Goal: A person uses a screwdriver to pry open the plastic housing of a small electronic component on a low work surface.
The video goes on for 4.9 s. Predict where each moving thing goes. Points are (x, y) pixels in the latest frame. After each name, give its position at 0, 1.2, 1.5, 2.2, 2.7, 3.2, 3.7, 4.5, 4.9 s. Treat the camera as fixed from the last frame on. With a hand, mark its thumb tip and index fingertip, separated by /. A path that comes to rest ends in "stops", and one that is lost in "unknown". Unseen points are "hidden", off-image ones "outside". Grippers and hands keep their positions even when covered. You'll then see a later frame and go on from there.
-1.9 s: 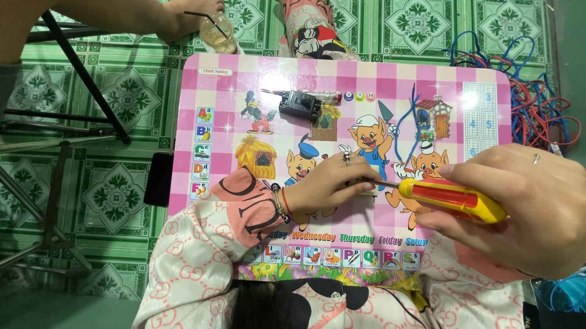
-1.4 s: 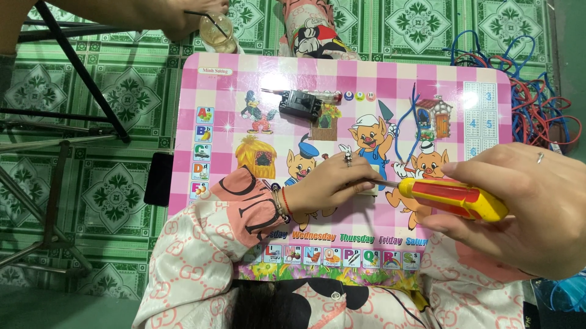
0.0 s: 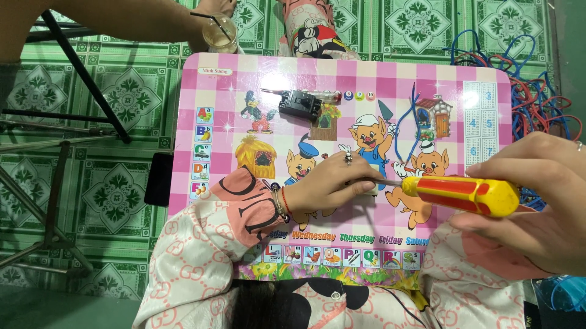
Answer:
red and yellow screwdriver: (442, 192) (437, 187) (436, 184) (436, 188) (433, 182) (432, 186) stops
right hand: (458, 231)/(478, 163) (434, 219)/(447, 155) (429, 222)/(444, 148) (435, 215)/(441, 155) (445, 205)/(458, 155) (427, 214)/(441, 159) (424, 218)/(440, 160) (454, 226)/(450, 153) (469, 220)/(453, 152)

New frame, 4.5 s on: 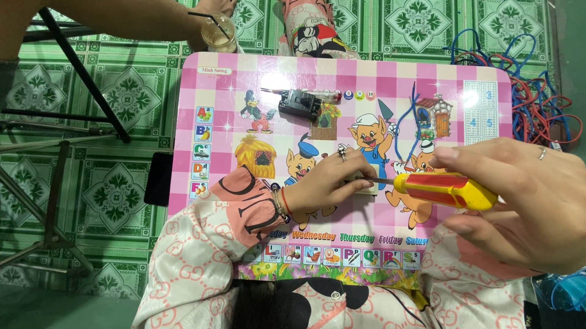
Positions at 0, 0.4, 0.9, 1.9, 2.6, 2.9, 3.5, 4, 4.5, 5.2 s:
red and yellow screwdriver: (430, 188) (431, 189) (431, 190) (434, 194) (436, 198) (432, 191) (430, 186) (424, 185) (425, 199) (433, 205)
right hand: (454, 227)/(450, 153) (469, 221)/(453, 152) (464, 237)/(457, 154) (459, 241)/(468, 164) (443, 251)/(474, 175) (456, 235)/(468, 181) (444, 213)/(457, 173) (476, 219)/(457, 167) (459, 242)/(464, 189) (474, 266)/(465, 210)

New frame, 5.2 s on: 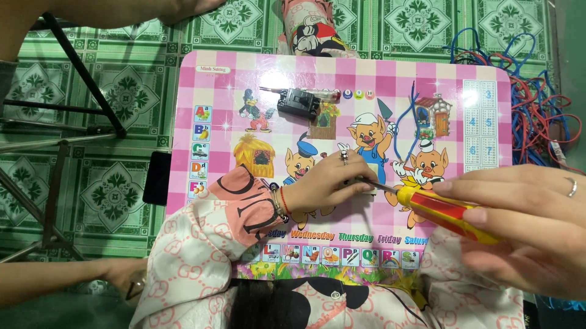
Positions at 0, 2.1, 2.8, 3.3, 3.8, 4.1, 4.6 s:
red and yellow screwdriver: (432, 207) hidden hidden (465, 89) (416, 96) (409, 95) (409, 95)
small black circuit breaker: (299, 103) (299, 103) (297, 110) (298, 111) (298, 111) (297, 113) (289, 157)
white triple socket with blue wires: (363, 187) (346, 176) (346, 176) (346, 176) (346, 176) (346, 176) (374, 178)
left hand: (368, 187)/(374, 181) (290, 125)/(299, 113) (291, 123)/(294, 96) (292, 124)/(292, 99) (298, 128)/(296, 99) (295, 123)/(299, 100) (286, 166)/(295, 142)

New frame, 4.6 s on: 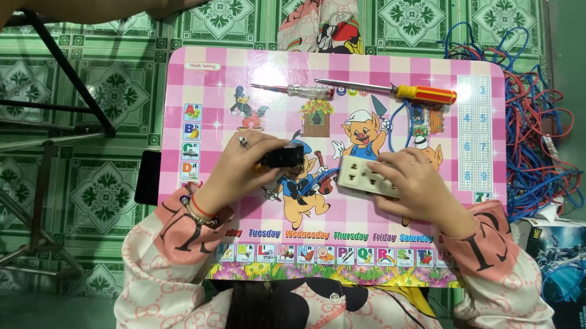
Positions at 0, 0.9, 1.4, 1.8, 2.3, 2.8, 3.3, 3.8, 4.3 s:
small black circuit breaker: (282, 156) (296, 161) (286, 146) (298, 153) (297, 160) (289, 175) stops
white triple socket with blue wires: (369, 176) (363, 191) (364, 187) (370, 185) (372, 186) (368, 188) (395, 183) (398, 183) hidden
left hand: (279, 165)/(288, 140) (288, 167)/(298, 149) (290, 163)/(285, 135) (297, 193)/(298, 144) (289, 172)/(302, 137) (287, 188)/(280, 165) (287, 189)/(283, 165) stops
right hand: (372, 193)/(367, 164) (357, 210)/(354, 184) (355, 203)/(354, 169) (356, 201)/(357, 168) (354, 200)/(361, 169) (339, 208)/(339, 175) (319, 196)/(327, 191) (323, 205)/(331, 198) (327, 204)/(329, 201)

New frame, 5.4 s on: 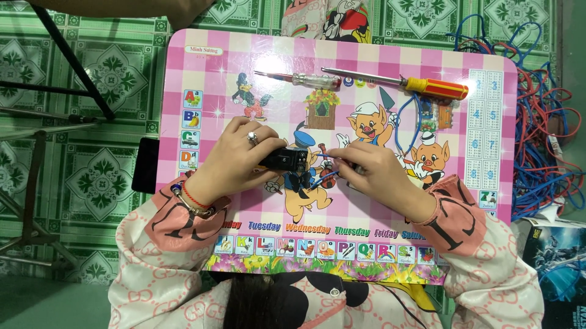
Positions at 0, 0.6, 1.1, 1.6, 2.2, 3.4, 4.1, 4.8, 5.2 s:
small black circuit breaker: (285, 160) (286, 163) (289, 165) (290, 164) (291, 167) (292, 166) (292, 168) (303, 177) (304, 177)
left hand: (282, 168)/(283, 145) (286, 171)/(288, 149) (287, 174)/(290, 150) (290, 172)/(291, 148) (291, 174)/(291, 150) (294, 177)/(294, 150) (293, 179)/(293, 153) (301, 189)/(301, 162) (304, 188)/(303, 163)
right hand: (337, 161)/(327, 155) (336, 162)/(328, 158) (336, 164)/(328, 160) (322, 179)/(323, 170) (324, 173)/(336, 169) (324, 171)/(336, 168) (337, 176)/(333, 154) (344, 183)/(344, 167) (342, 178)/(346, 175)

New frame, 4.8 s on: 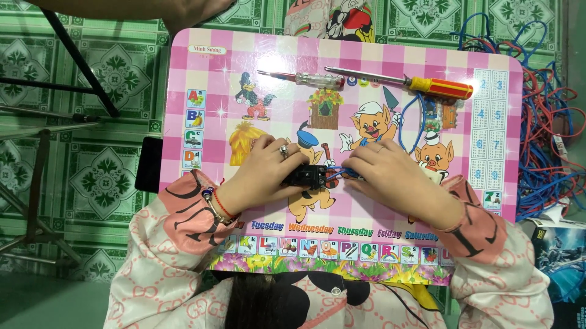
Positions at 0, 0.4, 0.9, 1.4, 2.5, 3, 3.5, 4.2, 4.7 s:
red and yellow screwdriver: (419, 84) (419, 84) (419, 84) (419, 84) (468, 73) (493, 96) (475, 144) (387, 192) (411, 170)
small black circuit breaker: (306, 176) (307, 176) (308, 177) (311, 174) (316, 156) (310, 150) (314, 153) (337, 132) (358, 145)
white triple socket with blue wires: (426, 178) (421, 179) (422, 181) (407, 185) (407, 185) (407, 185) (400, 191) (309, 226) (291, 214)
left hand: (304, 188)/(305, 161) (307, 187)/(306, 162) (309, 188)/(311, 160) (328, 186)/(327, 170) (341, 167)/(332, 164) (364, 225)/(379, 226) (330, 190)/(328, 141) (332, 153)/(356, 144) (343, 168)/(363, 128)
right hand: (347, 182)/(347, 166) (345, 177)/(349, 174) (340, 185)/(341, 168) (445, 86)/(463, 59) (517, 88)/(498, 84) (531, 119)/(500, 108) (434, 172)/(439, 149) (357, 229)/(356, 204) (383, 195)/(377, 187)

